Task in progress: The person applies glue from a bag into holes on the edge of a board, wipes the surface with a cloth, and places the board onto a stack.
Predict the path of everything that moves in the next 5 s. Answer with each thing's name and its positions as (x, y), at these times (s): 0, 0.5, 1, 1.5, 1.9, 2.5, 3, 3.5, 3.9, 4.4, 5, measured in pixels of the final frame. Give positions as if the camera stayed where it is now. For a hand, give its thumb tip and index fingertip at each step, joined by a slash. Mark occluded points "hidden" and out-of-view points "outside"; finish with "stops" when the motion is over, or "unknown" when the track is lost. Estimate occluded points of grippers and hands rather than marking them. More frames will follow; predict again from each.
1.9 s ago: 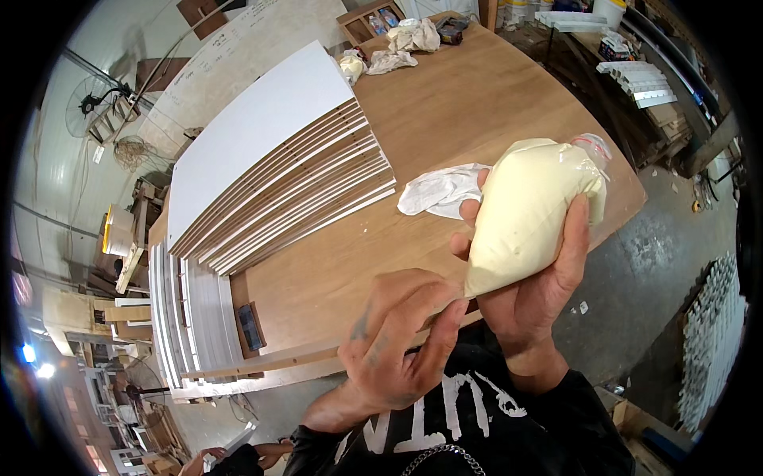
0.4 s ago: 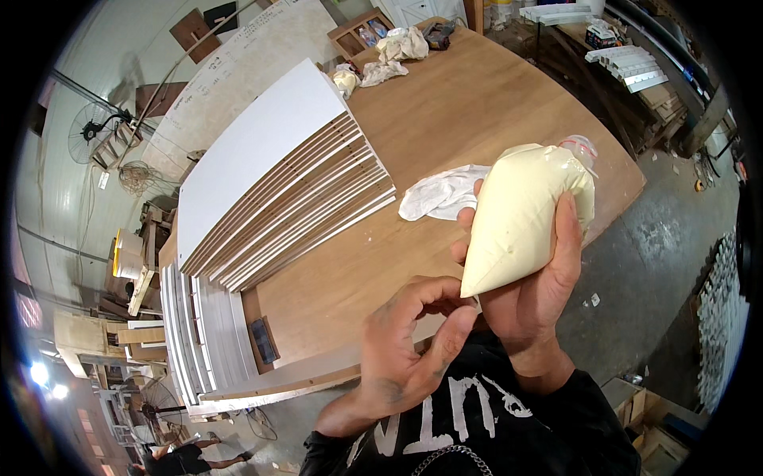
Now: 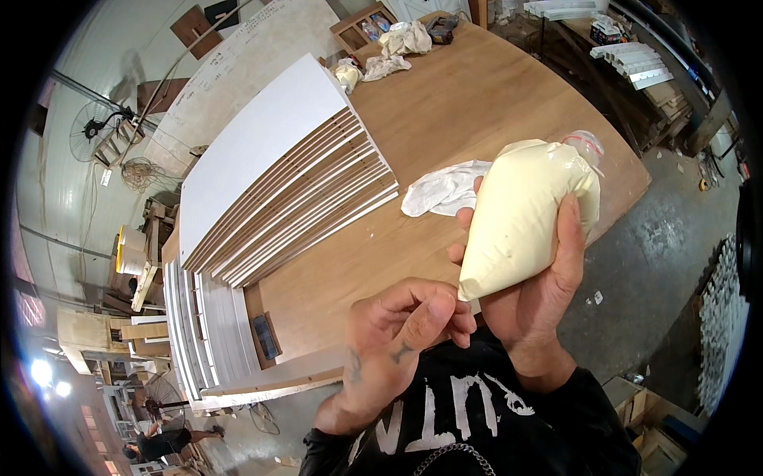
yellow glue bag: (525, 212) (522, 209) (521, 208) (517, 199) (514, 199) (520, 211) (515, 196) (554, 163) (459, 220) (197, 340) (189, 343)
white board with drilled edge: (308, 371) (308, 371) (308, 371) (308, 371) (308, 371) (308, 371) (308, 371) (308, 371) (300, 342) (316, 351) (326, 347)
left hand: (439, 305)/(461, 302) (444, 298)/(458, 293) (443, 282)/(445, 307) (435, 291)/(448, 285) (439, 277)/(452, 282) (439, 308)/(447, 314) (342, 324)/(356, 324) (190, 408)/(197, 400) (191, 370)/(223, 359) (195, 356)/(206, 355) (194, 355)/(203, 355)
right hand: (581, 197)/(513, 165) (579, 192)/(511, 161) (574, 193)/(509, 159) (570, 182)/(510, 150) (570, 181)/(506, 150) (571, 190)/(510, 159) (561, 185)/(506, 151) (529, 187)/(564, 129) (454, 252)/(444, 152) (182, 339)/(184, 317) (171, 351)/(181, 320)

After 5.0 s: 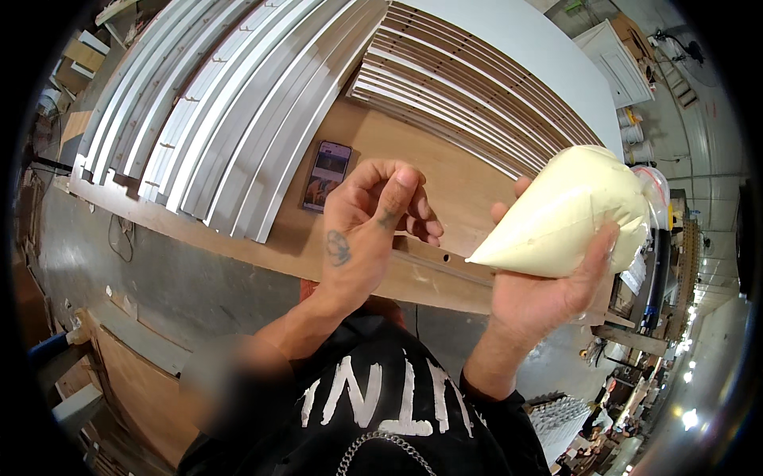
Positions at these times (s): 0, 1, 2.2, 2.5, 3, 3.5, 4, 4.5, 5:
yellow glue bag: (570, 214) (568, 209) (570, 225) (566, 227) (564, 218) (606, 245) (609, 264) (607, 263) (601, 263)
white board with drilled edge: (475, 276) (481, 270) (480, 273) (481, 272) (480, 270) (497, 272) (496, 281) (480, 275) (481, 273)
left hand: (407, 168)/(417, 185) (401, 146)/(407, 201) (401, 155)/(410, 204) (403, 158)/(409, 206) (402, 153)/(412, 200) (422, 167)/(430, 190) (413, 176)/(422, 189) (406, 173)/(416, 188) (407, 171)/(415, 185)
right hand: (617, 236)/(587, 175) (597, 223)/(602, 169) (592, 235)/(614, 189) (588, 240)/(595, 179) (567, 234)/(588, 180) (630, 265)/(629, 216) (634, 286)/(627, 238) (626, 285)/(623, 236) (623, 282)/(618, 235)

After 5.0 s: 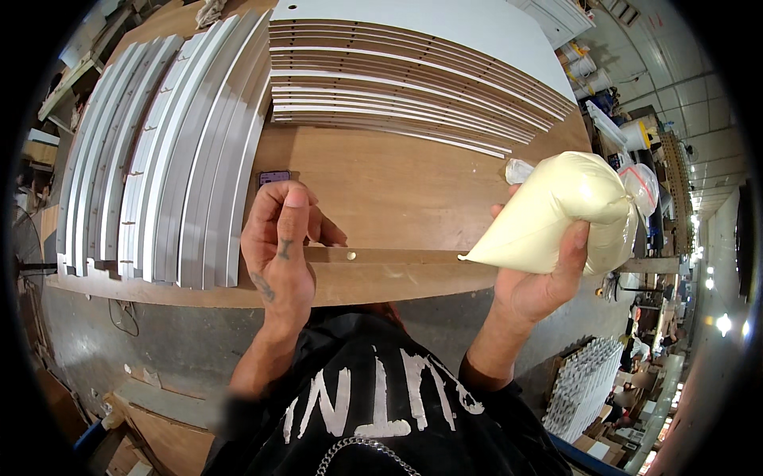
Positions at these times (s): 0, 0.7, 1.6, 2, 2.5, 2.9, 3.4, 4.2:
yellow glue bag: (556, 215) (555, 214) (613, 213) (602, 212) (601, 212) (602, 214) (601, 215) (628, 225)
white board with drilled edge: (441, 257) (439, 256) (496, 253) (478, 256) (474, 254) (474, 254) (474, 254) (487, 257)
left hand: (294, 194)/(312, 203) (293, 194)/(314, 205) (250, 192)/(293, 194) (244, 197)/(276, 197) (245, 198)/(277, 198) (244, 197)/(274, 200) (247, 197)/(276, 200) (223, 203)/(247, 203)
right hand: (588, 232)/(571, 176) (580, 233)/(571, 179) (641, 226)/(620, 190) (624, 225)/(610, 187) (617, 224)/(611, 189) (609, 224)/(613, 190) (599, 224)/(613, 193) (648, 238)/(631, 205)

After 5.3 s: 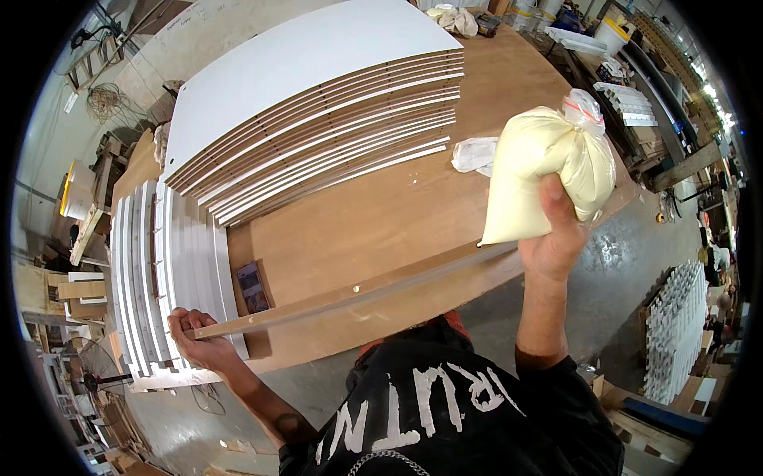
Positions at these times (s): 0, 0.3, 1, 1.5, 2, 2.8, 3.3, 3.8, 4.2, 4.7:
yellow glue bag: (544, 167) (549, 170) (549, 177) (643, 152) (640, 157) (642, 157) (648, 148) (665, 153) stops
white board with drilled edge: (387, 286) (384, 285) (382, 286) (425, 262) (407, 272) (407, 270) (409, 268) (433, 254) stops
right hand: (540, 183)/(560, 135) (537, 187)/(555, 137) (525, 189)/(548, 144) (649, 149)/(626, 124) (619, 150)/(607, 121) (609, 159)/(612, 126) (624, 146)/(625, 126) (659, 143)/(653, 131) (653, 141)/(649, 130) (652, 144)/(651, 132)

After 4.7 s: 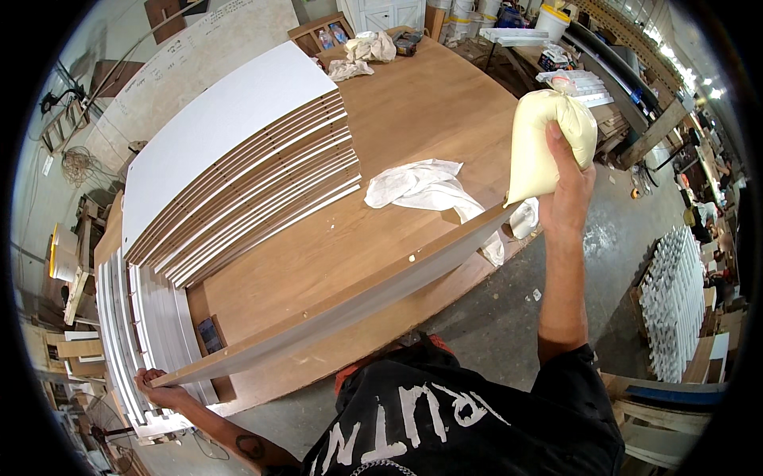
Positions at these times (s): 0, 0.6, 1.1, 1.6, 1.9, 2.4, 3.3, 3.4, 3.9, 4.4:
yellow glue bag: (547, 139) (545, 143) (607, 127) (497, 193) (498, 195) (495, 199) (495, 199) (495, 199) (495, 199) hidden
white glue bag: (525, 218) (525, 218) (525, 218) (525, 218) (525, 218) (526, 211) (602, 207) (582, 248) (550, 427) (157, 398)
white board with drilled edge: (364, 295) (365, 295) (365, 295) (351, 293) (344, 298) (360, 299) (361, 285) (362, 287) (294, 343) (209, 382)
left hand: (135, 375)/(141, 370) (136, 376)/(141, 370) (135, 378)/(140, 371) (131, 378)/(135, 369) (133, 375)/(137, 367) (138, 388)/(147, 381) (135, 374)/(143, 367) (138, 370)/(143, 365) (144, 367)/(159, 361) (147, 370)/(169, 371)
right hand: (550, 128)/(553, 113) (548, 132)/(549, 116) (632, 136)/(602, 113) (508, 193)/(494, 190) (506, 205)/(497, 198) (511, 228)/(534, 227) (623, 226)/(604, 204) (605, 256)/(580, 223) (602, 447)/(583, 310) (189, 421)/(156, 316)

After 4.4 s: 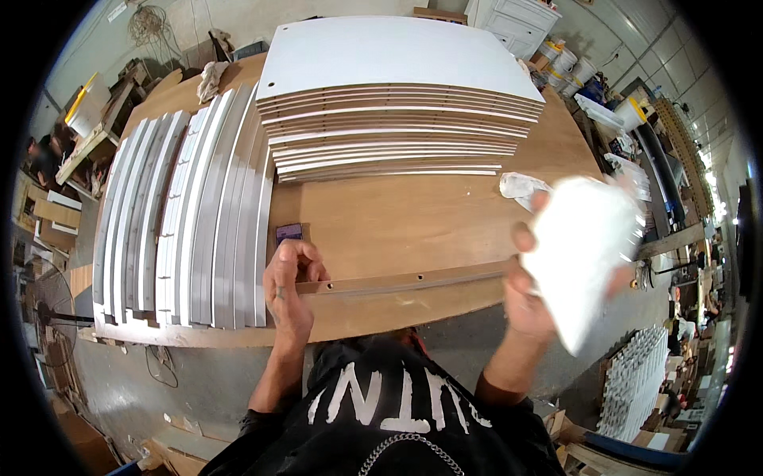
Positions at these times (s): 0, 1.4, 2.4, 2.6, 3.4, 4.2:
white glue bag: (581, 252) (446, 234) (412, 241) (412, 240) (422, 235) (419, 231)
white board with drilled edge: (423, 283) (402, 276) (390, 282) stops
left hand: (279, 248)/(312, 261) (365, 293)/(353, 263) (366, 291)/(355, 263) (362, 294)/(352, 265) (335, 295)/(325, 257) (319, 279)/(311, 270)
right hand: (623, 267)/(581, 182) (531, 227)/(463, 162) (432, 235)/(490, 160) (430, 233)/(489, 158) (439, 230)/(496, 167) (430, 221)/(503, 158)

